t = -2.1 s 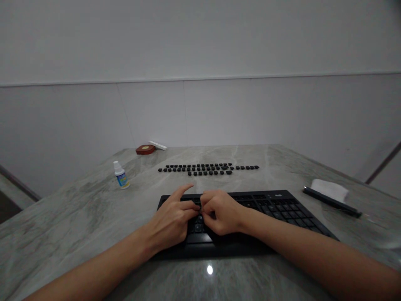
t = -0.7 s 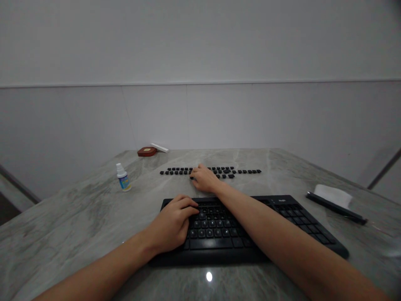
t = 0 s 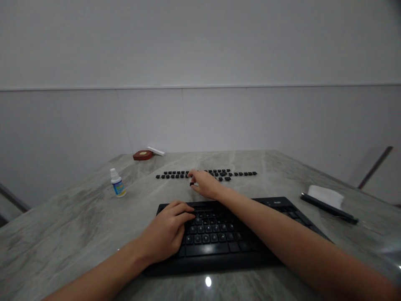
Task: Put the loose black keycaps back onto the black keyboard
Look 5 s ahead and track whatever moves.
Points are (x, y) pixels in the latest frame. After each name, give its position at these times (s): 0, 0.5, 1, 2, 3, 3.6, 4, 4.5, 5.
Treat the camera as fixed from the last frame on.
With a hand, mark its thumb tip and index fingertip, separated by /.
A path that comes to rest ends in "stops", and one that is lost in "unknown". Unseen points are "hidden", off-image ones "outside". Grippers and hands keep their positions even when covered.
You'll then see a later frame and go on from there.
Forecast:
black keycap: (191, 184) (211, 209) (214, 209) (207, 221) stops
left hand: (183, 222)/(199, 219) (193, 227)/(210, 203) (192, 228)/(210, 205) (192, 222)/(202, 212) (191, 229)/(199, 212) (191, 230)/(201, 212) (191, 231)/(205, 217) (192, 231)/(208, 222) (191, 231)/(209, 222)
right hand: (193, 186)/(188, 178) (214, 212)/(209, 200) (214, 213)/(210, 200) (207, 221)/(207, 222) (208, 223)/(207, 225) (208, 222)/(206, 224) (208, 222)/(206, 224) (217, 214)/(212, 219) (214, 226)/(212, 232)

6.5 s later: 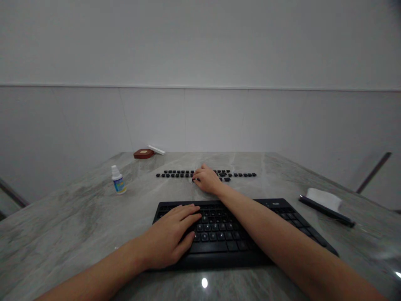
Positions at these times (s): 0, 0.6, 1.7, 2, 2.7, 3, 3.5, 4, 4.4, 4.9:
black keycap: (194, 181) (194, 182) (212, 203) (211, 204) (215, 219) (214, 220) (216, 218) (216, 219) (215, 220) hidden
left hand: (192, 235)/(204, 218) (192, 234)/(205, 218) (190, 232)/(208, 208) (190, 232)/(208, 208) (192, 233)/(210, 219) unknown
right hand: (194, 180)/(193, 181) (194, 182)/(192, 181) (213, 208)/(206, 202) (212, 209)/(207, 203) (212, 220)/(215, 221) (212, 221)/(215, 223) (219, 222)/(216, 224) (220, 221)/(217, 227) (219, 225)/(223, 232) (241, 190)/(249, 191)

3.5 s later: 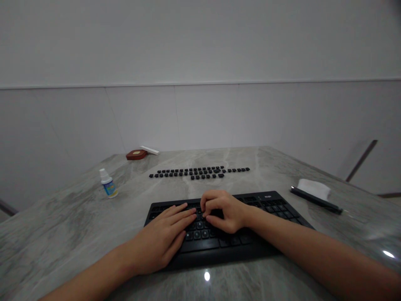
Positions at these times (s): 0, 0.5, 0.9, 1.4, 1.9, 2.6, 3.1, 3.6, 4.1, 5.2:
black keyboard: (229, 227) (229, 227) (229, 227) (226, 228) (227, 232) (222, 231) stops
black keycap: (192, 177) (192, 177) (192, 177) (192, 177) (192, 177) (192, 177) (192, 177) (199, 177) (213, 183) (211, 190)
left hand: (183, 233)/(201, 217) (183, 234)/(200, 217) (184, 233)/(201, 218) (185, 270)/(199, 221) (179, 269)/(199, 222) (187, 173)/(192, 172) (191, 181)/(196, 179) (199, 181)/(203, 175) (211, 187)/(217, 175) (211, 191)/(210, 190)
right hand: (210, 219)/(208, 222) (211, 218)/(208, 224) (210, 222)/(214, 229) (234, 185)/(241, 186) (241, 187)/(249, 190) (223, 186)/(225, 192) (221, 186)/(223, 192) (217, 189)/(215, 184) (218, 187)/(213, 181) (215, 194)/(216, 191)

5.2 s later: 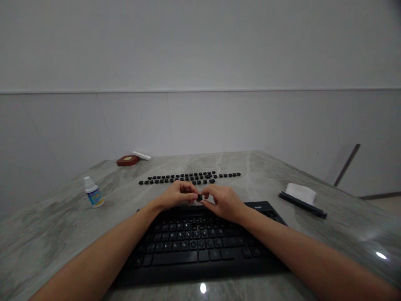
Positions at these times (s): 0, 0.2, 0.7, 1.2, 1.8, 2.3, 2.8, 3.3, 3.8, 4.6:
black keycap: (200, 197) (200, 197) (195, 218) (194, 225) (194, 226) (194, 227) (193, 225) (195, 227) (195, 227) hidden
left hand: (199, 198)/(198, 197) (199, 198)/(198, 198) (196, 195)/(198, 198) (196, 200)/(199, 200) (193, 227)/(208, 211) (194, 228)/(209, 211) (194, 228)/(207, 213) (194, 230)/(209, 212) (194, 228)/(208, 215) (183, 191)/(189, 180)
right hand: (204, 201)/(204, 198) (203, 201)/(200, 195) (197, 221)/(198, 221) (197, 228)/(195, 229) (198, 229)/(195, 230) (206, 232)/(194, 234) (202, 224)/(195, 228) (199, 231)/(201, 236) (200, 233)/(206, 237) (204, 199)/(216, 212)

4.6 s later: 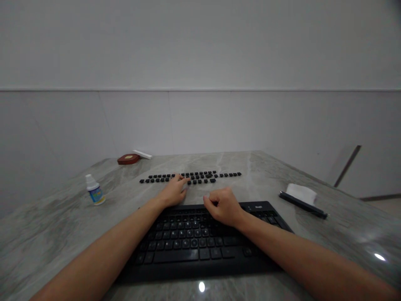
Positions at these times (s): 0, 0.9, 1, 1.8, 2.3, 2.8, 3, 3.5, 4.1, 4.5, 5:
black keycap: (189, 182) (193, 193) (195, 194) (204, 191) (202, 190) (204, 191) (204, 191) (202, 190) (203, 199) (202, 222) (202, 224)
left hand: (184, 190)/(190, 179) (190, 191)/(195, 188) (190, 191)/(194, 191) (204, 192)/(208, 189) (204, 193)/(208, 186) (204, 193)/(202, 191) (204, 194)/(202, 191) (203, 193)/(199, 190) (201, 198)/(202, 197) (202, 211)/(204, 209) (199, 225)/(207, 211)
right hand: (205, 197)/(217, 211) (205, 197)/(217, 211) (208, 192)/(217, 208) (204, 188)/(202, 191) (204, 191)/(203, 192) (206, 190)/(203, 192) (207, 188)/(203, 193) (206, 194)/(201, 187) (206, 202)/(202, 201) (206, 225)/(205, 230) (206, 226)/(205, 230)

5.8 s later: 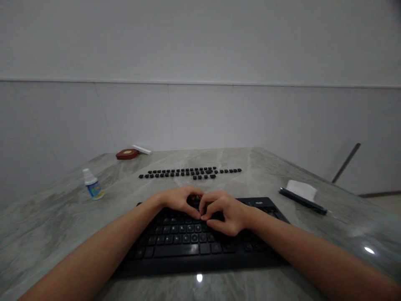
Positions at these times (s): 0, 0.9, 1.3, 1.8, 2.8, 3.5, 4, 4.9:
black keycap: (195, 177) (195, 177) (195, 177) (195, 177) (192, 183) (195, 186) (205, 187) (204, 188)
left hand: (200, 220)/(206, 208) (200, 221)/(210, 206) (203, 209)/(208, 206) (191, 187)/(196, 174) (192, 188)/(199, 182) (196, 187)/(201, 189) (203, 189)/(207, 186) (201, 189)/(201, 190)
right hand: (209, 223)/(207, 227) (209, 225)/(211, 230) (205, 206)/(209, 217) (214, 186)/(214, 198) (214, 186)/(214, 199) (210, 186)/(209, 191) (206, 192)/(202, 189) (206, 192)/(202, 185)

